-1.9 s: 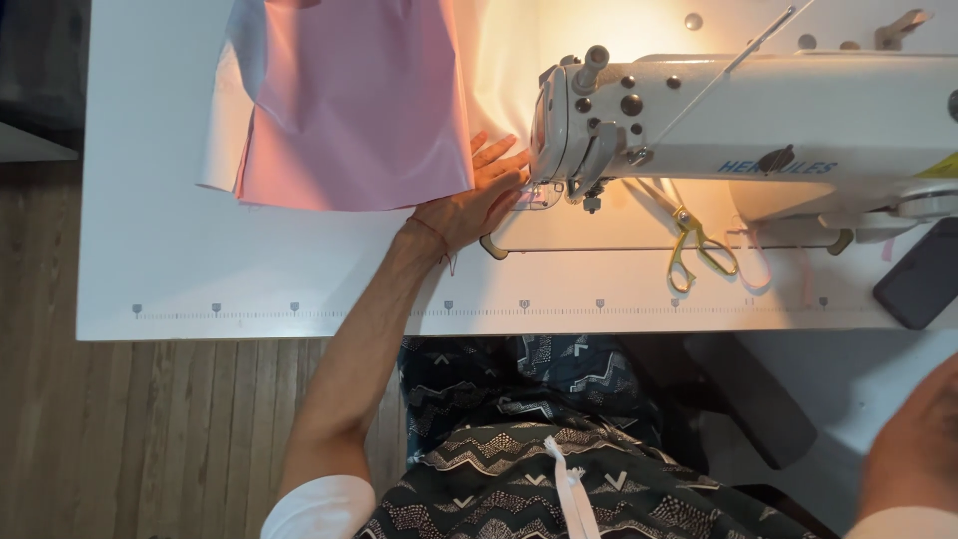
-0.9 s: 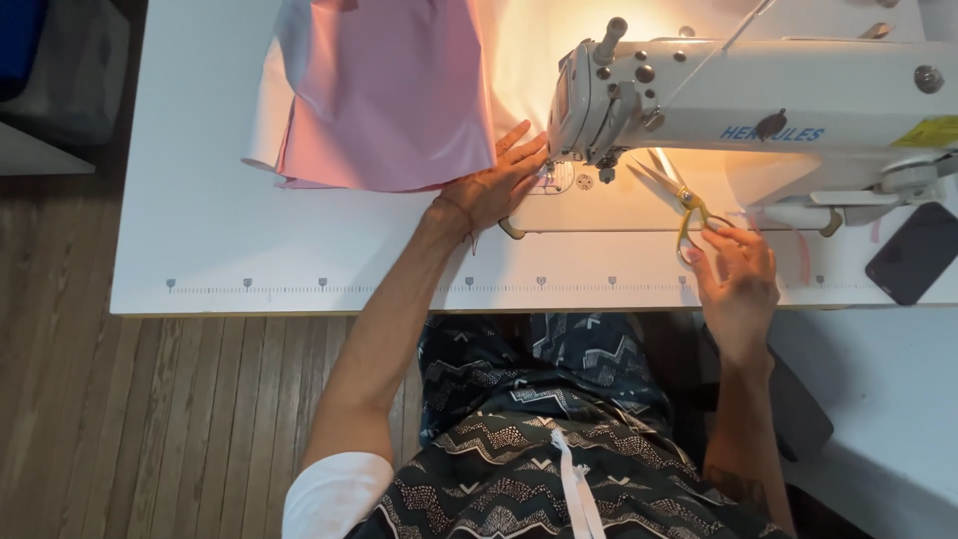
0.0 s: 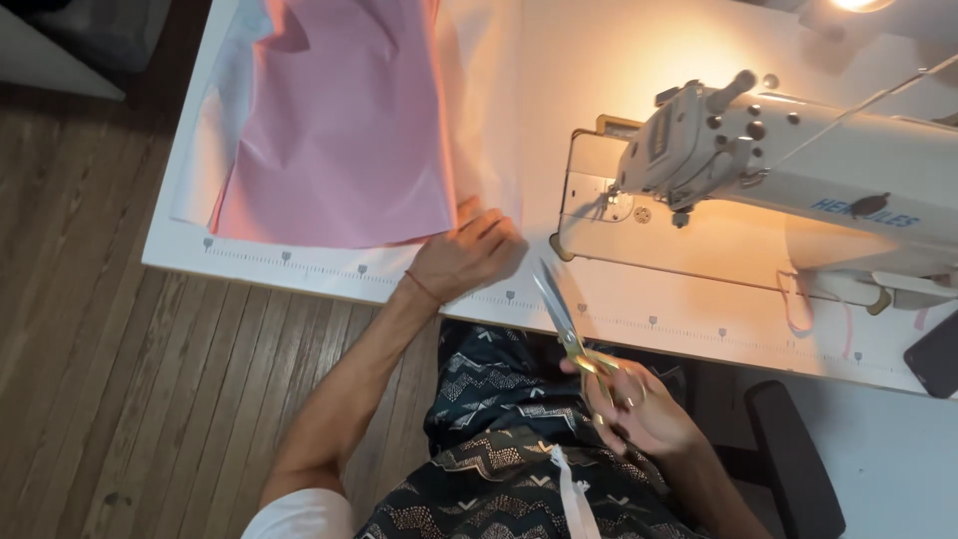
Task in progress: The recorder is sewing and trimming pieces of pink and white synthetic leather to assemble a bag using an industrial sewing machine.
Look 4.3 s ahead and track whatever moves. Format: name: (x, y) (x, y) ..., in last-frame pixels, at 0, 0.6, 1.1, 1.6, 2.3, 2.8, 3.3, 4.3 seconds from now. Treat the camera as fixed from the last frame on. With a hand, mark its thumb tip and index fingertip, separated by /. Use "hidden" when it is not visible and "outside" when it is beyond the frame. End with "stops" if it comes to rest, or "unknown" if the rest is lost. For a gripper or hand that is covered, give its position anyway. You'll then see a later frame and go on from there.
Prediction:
pink and white synthetic leather bag: (347, 123) (349, 128) (365, 146) (409, 138) (396, 127) (378, 221) (376, 209) (367, 227)
gold-handled scissors: (578, 353) (545, 264) (555, 368) (546, 373) (508, 60) (473, 135) (496, 124) (561, 369)
left hand: (503, 247)/(505, 232) (507, 242)/(507, 236) (443, 316)/(436, 303) (256, 178)/(265, 168) (420, 233)/(402, 251) (497, 251)/(523, 222) (495, 276)/(503, 242) (492, 297)/(487, 245)
right hand: (627, 373)/(568, 375) (569, 257)/(537, 291) (582, 368)/(579, 399) (567, 415)/(560, 399) (516, 83)/(506, 85) (495, 133)/(494, 123) (503, 169)/(515, 127) (561, 407)/(560, 390)

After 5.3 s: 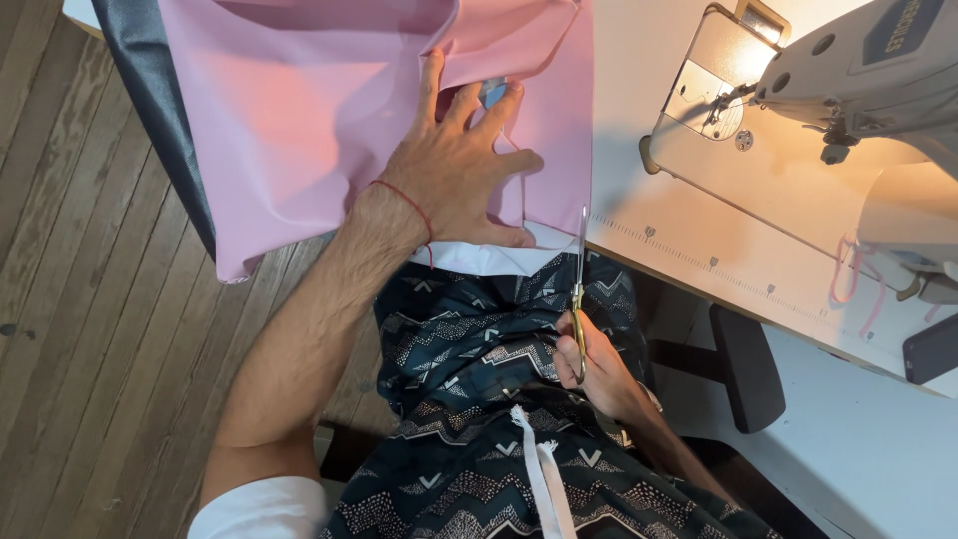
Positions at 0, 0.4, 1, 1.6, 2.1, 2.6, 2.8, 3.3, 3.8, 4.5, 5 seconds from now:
pink and white synthetic leather bag: (359, 120) (357, 117) (356, 125) (355, 116) (356, 110) (357, 100) (360, 90) (373, 75) (367, 71) stops
gold-handled scissors: (578, 299) (577, 293) (578, 297) (579, 278) (581, 262) (579, 250) (581, 244) (584, 250) (584, 229) (591, 189) (597, 144)
left hand: (524, 251)/(532, 170) (523, 259)/(533, 172) (525, 258)/(533, 165) (526, 259)/(531, 162) (527, 252)/(527, 157) (524, 244)/(528, 154) (528, 249)/(529, 157) (590, 286)/(562, 190) (568, 264)/(576, 200) (550, 245)/(573, 192) (548, 247)/(571, 197)
right hand: (566, 337)/(556, 340) (567, 325)/(558, 334) (561, 329)/(556, 334) (563, 318)/(561, 325) (564, 301)/(561, 314) (567, 289)/(561, 304) (567, 285)/(562, 300) (585, 270)/(560, 299) (584, 260)/(548, 274) (588, 214)/(566, 241) (594, 166)/(570, 207)

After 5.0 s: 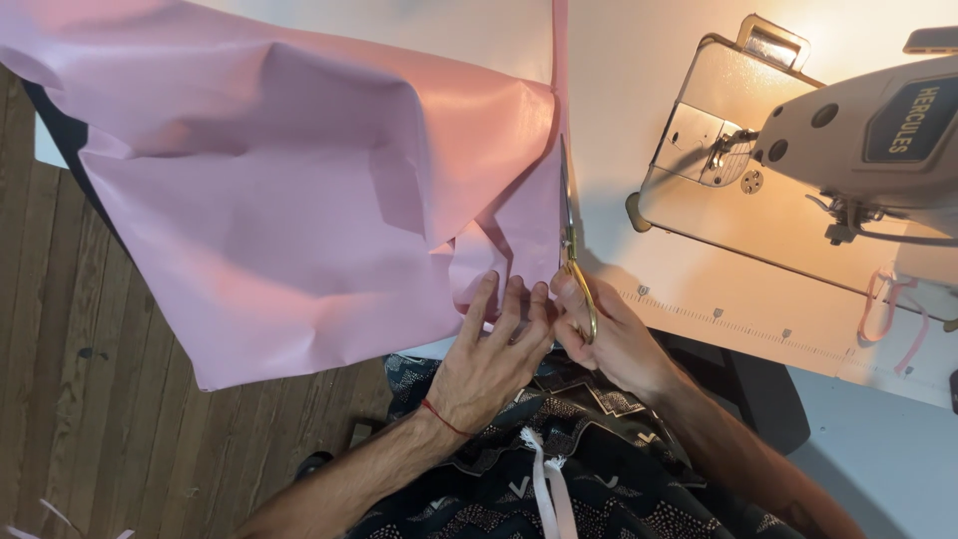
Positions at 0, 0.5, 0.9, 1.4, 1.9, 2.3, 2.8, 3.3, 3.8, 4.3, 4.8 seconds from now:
pink and white synthetic leather bag: (322, 187) (318, 186) (319, 185) (315, 186) (316, 185) (314, 181) (315, 176) (315, 177) (311, 171) (329, 179) (357, 136)
gold-handled scissors: (570, 247) (570, 203) (569, 192) (570, 158) (569, 112) (569, 78) (573, 59) (569, 13) outside (643, 260) (840, 409)
thin pink leather strip: hidden hidden hidden hidden hidden hidden hidden hidden hidden (576, 87) (676, 307)
left hand: (525, 349)/(546, 300) (523, 349)/(552, 296) (524, 352)/(553, 297) (525, 349)/(555, 293) (526, 349)/(555, 295) (527, 348)/(556, 296) (526, 349)/(555, 295) (526, 349)/(553, 297) (523, 345)/(552, 297) (514, 336)/(553, 309) (488, 282)/(527, 269)
right hand: (565, 280)/(546, 308) (571, 239)/(554, 269) (560, 235)/(556, 266) (570, 196)/(552, 233) (573, 142)/(557, 192) (574, 108)/(560, 164) (573, 87)/(563, 140) (568, 42)/(561, 110) outside/(578, 50) (570, 237)/(603, 204) (769, 362)/(775, 346)

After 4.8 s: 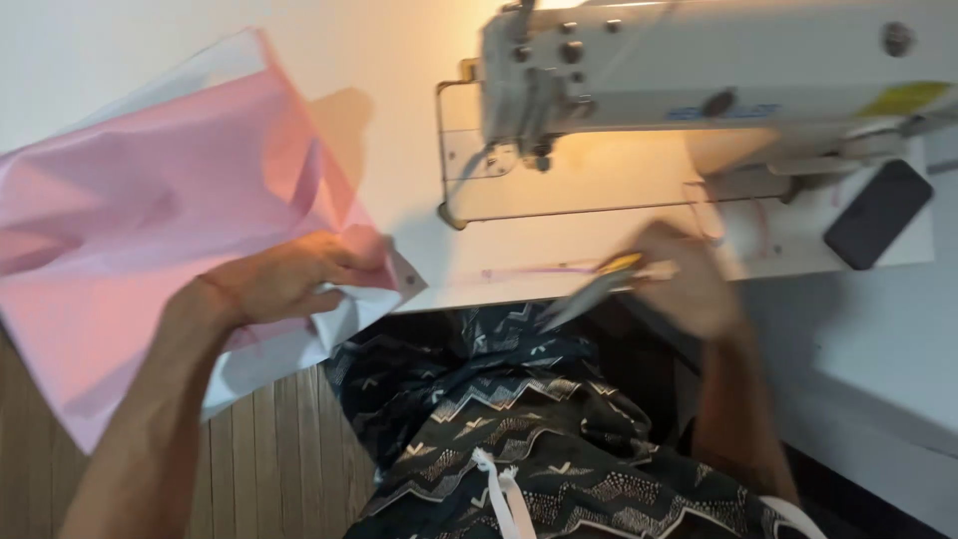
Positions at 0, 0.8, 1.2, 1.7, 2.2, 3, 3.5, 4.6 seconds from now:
pink and white synthetic leather bag: (187, 232) (154, 144) (138, 209) (127, 263) (245, 276) (244, 538) outside outside
gold-handled scissors: (611, 279) (878, 252) (739, 210) (649, 230) (530, 316) hidden hidden hidden
thin pink leather strip: (531, 271) (660, 209) (660, 209) (660, 209) (660, 209) hidden hidden hidden
left hand: (345, 304)/(386, 287) (276, 193)/(305, 189) (382, 251)/(296, 154) (298, 306)/(280, 272) (340, 395)/(328, 380) outside outside outside
right hand: (626, 283)/(620, 266) (754, 228)/(813, 228) (719, 263)/(737, 231) (677, 239)/(691, 202) (438, 229)/(398, 218) (365, 482)/(311, 452) outside outside

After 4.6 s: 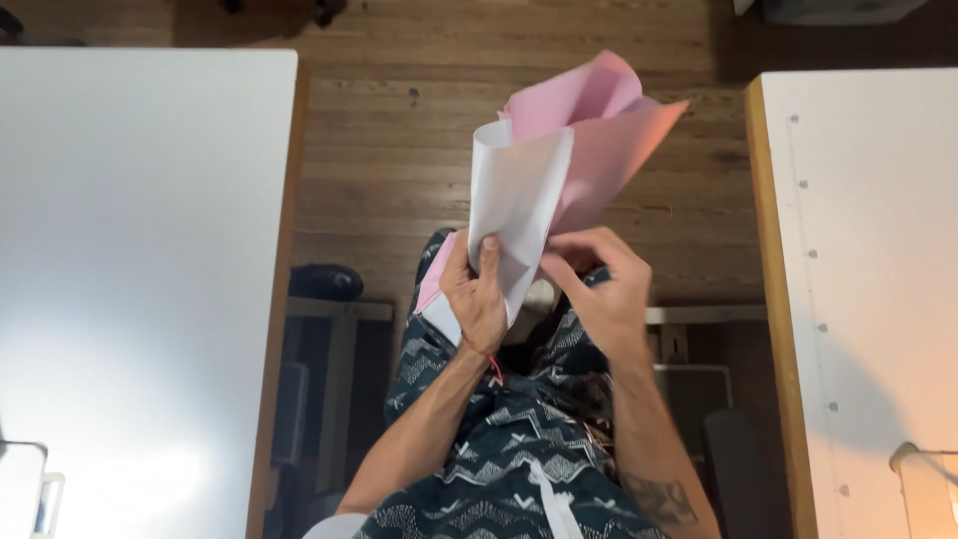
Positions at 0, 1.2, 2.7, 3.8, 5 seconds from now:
pink and white synthetic leather bag: (546, 187) (545, 255) (597, 196) (594, 199) (688, 148)
left hand: (492, 243)/(497, 232) (531, 234)/(551, 101) (529, 163)/(520, 142) (502, 200)/(498, 180) (561, 156)/(599, 147)
right hand: (560, 260)/(572, 240) (666, 254)/(691, 248) (701, 180)/(722, 163) (721, 196)/(735, 183) (826, 174)/(842, 182)

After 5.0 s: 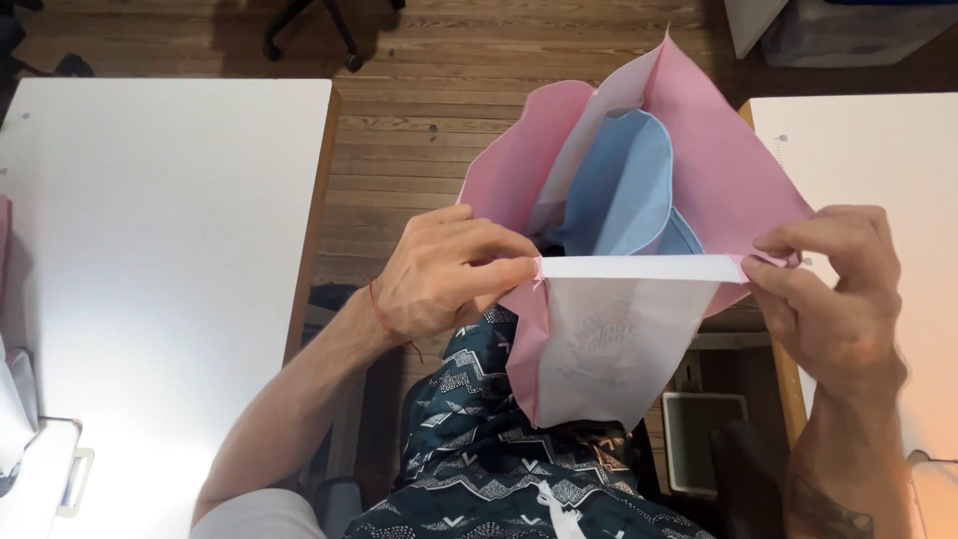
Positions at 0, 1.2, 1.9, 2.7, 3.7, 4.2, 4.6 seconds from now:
pink and white synthetic leather bag: (614, 255) (636, 250) (638, 263) (628, 256) (611, 245) (633, 256) (683, 200)
left hand: (505, 277)/(532, 270) (554, 239)/(558, 222) (542, 251)/(555, 249) (561, 272)/(566, 257) (561, 257)/(553, 247) (587, 132)/(579, 121) unknown
right hand: (744, 256)/(754, 265) (750, 263)/(759, 244) (768, 282)/(772, 277) (758, 306)/(761, 296) (727, 301)/(742, 291) (743, 243)/(744, 241) (739, 310)/(717, 316)

